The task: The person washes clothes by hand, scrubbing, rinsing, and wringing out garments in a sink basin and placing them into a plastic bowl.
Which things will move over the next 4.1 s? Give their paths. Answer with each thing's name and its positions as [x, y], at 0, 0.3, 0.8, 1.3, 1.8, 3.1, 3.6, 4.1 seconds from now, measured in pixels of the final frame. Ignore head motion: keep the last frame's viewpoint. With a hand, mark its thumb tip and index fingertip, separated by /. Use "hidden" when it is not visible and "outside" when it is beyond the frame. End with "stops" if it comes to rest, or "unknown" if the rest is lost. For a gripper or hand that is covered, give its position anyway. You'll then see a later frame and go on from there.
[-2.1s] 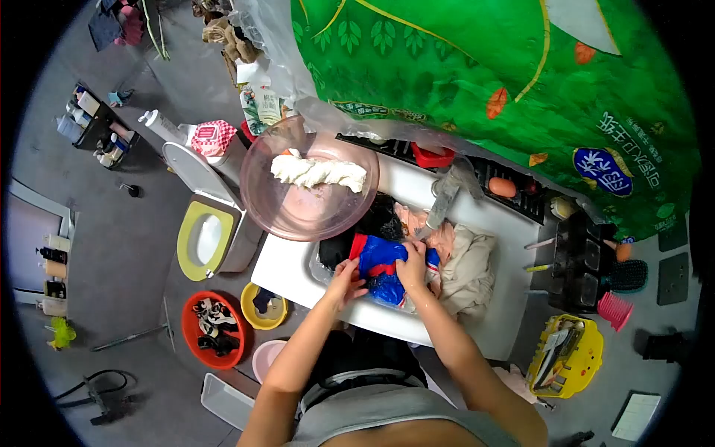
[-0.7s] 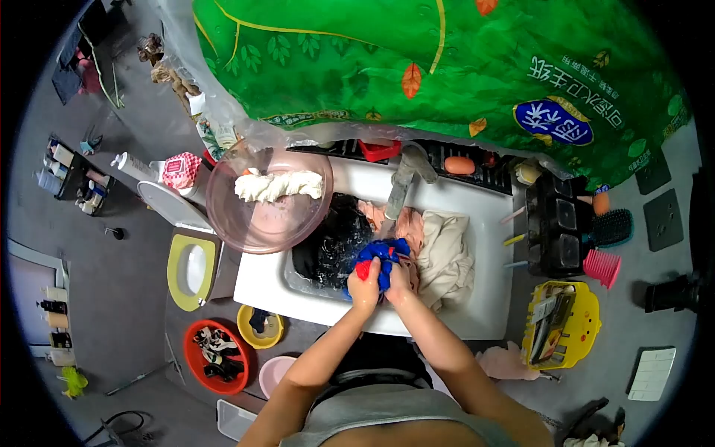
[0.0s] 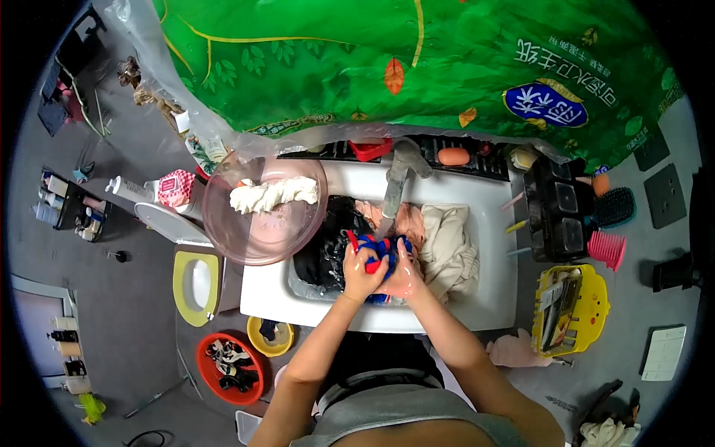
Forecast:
blue garment with red trim: [377, 251] [374, 264] [355, 257] [255, 224] [259, 231] stops
blue garment with striped trim: [379, 297] [379, 297] [379, 297] [379, 297] [375, 279] [382, 273] [373, 253] [379, 270]
left hand: [386, 257]/[373, 258] [383, 255]/[368, 267] [351, 248]/[342, 257] [263, 239]/[253, 226] [364, 286]/[365, 266] [373, 261]/[371, 255] [376, 271]/[375, 251] [369, 258]/[363, 259]
right hand: [403, 239]/[371, 248] [378, 249]/[371, 247] [363, 238]/[359, 238] [335, 248]/[334, 238] [382, 277]/[388, 268] [386, 264]/[384, 264] [381, 277]/[387, 263] [387, 296]/[385, 287]

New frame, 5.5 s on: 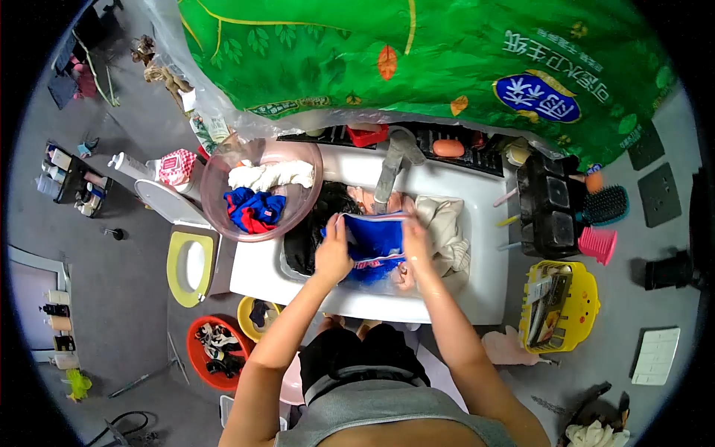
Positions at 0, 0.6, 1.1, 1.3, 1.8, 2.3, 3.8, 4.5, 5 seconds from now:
blue garment with striped trim: [374, 244] [361, 265] [373, 259] [364, 255] [350, 233] [347, 252] [372, 251] [358, 239] [362, 263]
left hand: [344, 252]/[342, 216] [361, 262]/[361, 250] [370, 269]/[376, 237] [372, 244]/[380, 227] [341, 236]/[340, 211] [358, 257]/[359, 238] [365, 234]/[373, 235] [361, 235]/[376, 239] [352, 248]/[373, 247]
right hand: [406, 221]/[403, 222] [359, 248]/[361, 242] [383, 240]/[382, 235] [402, 247]/[407, 230] [361, 244]/[377, 224] [371, 263]/[372, 256] [392, 255]/[384, 258] [364, 265]/[351, 267] [373, 230]/[357, 237]

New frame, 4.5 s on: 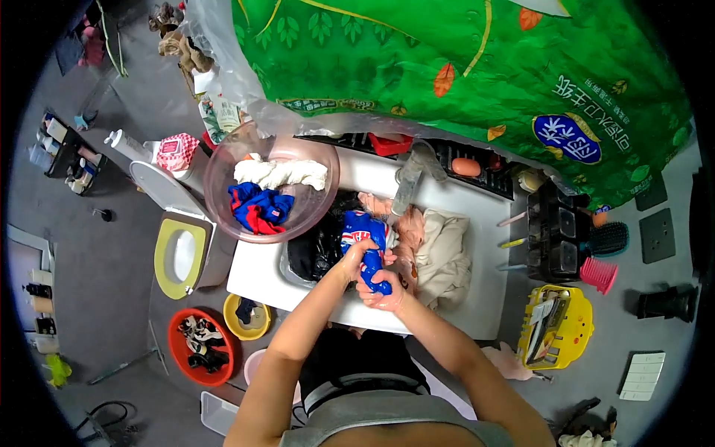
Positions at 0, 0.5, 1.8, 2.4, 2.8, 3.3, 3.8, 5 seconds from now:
blue garment with striped trim: [366, 248] [370, 273] [340, 254] [283, 192] [280, 198] stops
peach patterned garment: [408, 232] [408, 232] [408, 232] [408, 232] [402, 232] [386, 277] [375, 264] [374, 260]
left hand: [376, 247]/[389, 251] [367, 259]/[388, 260] [337, 266]/[336, 243] [275, 207]/[287, 191] [348, 264]/[356, 262] [376, 259]/[375, 249] [370, 263]/[362, 251] [359, 268]/[366, 249]
right hand: [380, 279]/[365, 279] [389, 243]/[371, 247] [344, 225]/[348, 230] [311, 221]/[314, 201] [395, 245]/[402, 227] [382, 280]/[382, 266] [381, 250]/[388, 248] [376, 274]/[387, 264]

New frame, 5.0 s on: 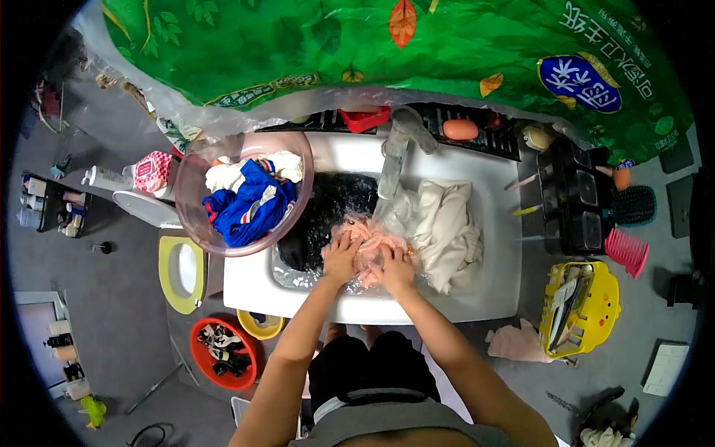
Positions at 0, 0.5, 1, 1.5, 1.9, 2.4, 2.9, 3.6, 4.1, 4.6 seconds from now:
peach patterned garment: [371, 248] [382, 257] [386, 270] [413, 271] [397, 276] [374, 254] [373, 248] [370, 258] stops
left hand: [357, 260]/[360, 237] [361, 249]/[359, 236] [375, 282]/[382, 265] [355, 262]/[342, 255] [264, 220]/[265, 221] [350, 253]/[349, 236] [369, 245]/[364, 226] [351, 263]/[349, 256] [350, 261]/[347, 258] [335, 246]/[339, 245]
right hand: [376, 264]/[387, 250] [408, 273]/[409, 268] [411, 246]/[405, 239] [462, 247]/[462, 238] [504, 219]/[493, 216] [385, 247]/[387, 228] [389, 227]/[390, 217] [377, 221]/[382, 220] [376, 229]/[388, 218] [401, 233]/[406, 220]

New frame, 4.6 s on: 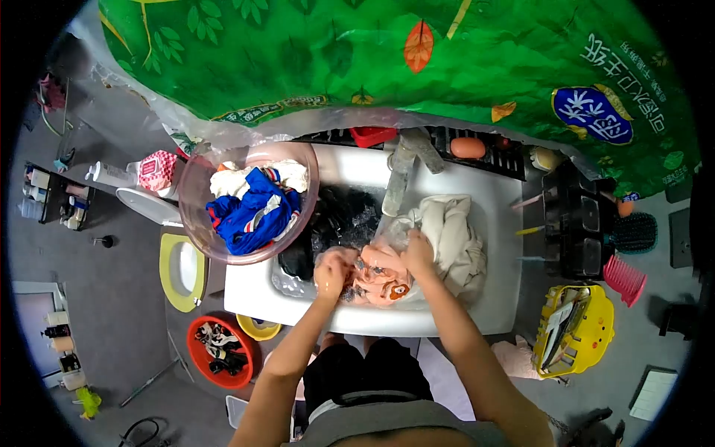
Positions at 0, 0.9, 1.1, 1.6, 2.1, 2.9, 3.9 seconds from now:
peach patterned garment: [374, 275] [387, 266] [389, 266] [371, 268] [385, 276] [391, 330] [356, 271]
left hand: [337, 258]/[341, 256] [360, 240]/[360, 230] [368, 231]/[370, 222] [357, 261]/[354, 247] [322, 241]/[332, 244] [413, 300]/[409, 288] [345, 246]/[381, 240]
right hand: [403, 247]/[409, 235] [420, 201]/[440, 165] [422, 212]/[434, 184] [393, 254]/[397, 230] [444, 242]/[449, 241] [367, 300]/[396, 259] [377, 288]/[382, 283]

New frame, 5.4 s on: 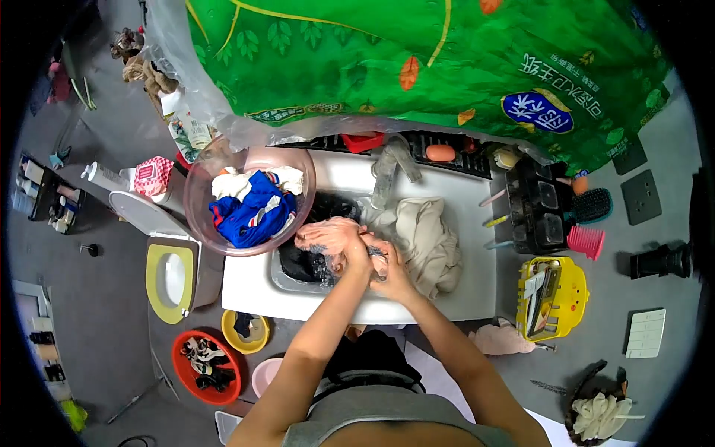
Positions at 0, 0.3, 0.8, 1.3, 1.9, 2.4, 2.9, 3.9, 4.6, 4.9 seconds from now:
peach patterned garment: [338, 241] [344, 242] [355, 244] [356, 270] [374, 300] [360, 292] [303, 283] [224, 204] stops
black garment: [313, 241] [313, 241] [313, 241] [313, 241] [313, 241] [313, 241] [313, 241] [313, 241] [343, 231] [336, 234]
left hand: [356, 225]/[365, 229] [360, 233]/[365, 236] [362, 229]/[370, 229] [354, 278]/[368, 274] [379, 284]/[374, 263] [363, 272]/[351, 261] [296, 273]/[293, 249] [298, 261]/[305, 255] [380, 267]/[376, 255] [350, 267]/[337, 235]
right hand: [370, 270]/[386, 243] [365, 266]/[367, 263] [382, 249]/[359, 264] [364, 244]/[361, 241] [383, 241]/[373, 250] [363, 263]/[360, 265] [302, 253]/[302, 251] [352, 269]/[359, 257] [369, 239]/[373, 226] [363, 254]/[367, 237]

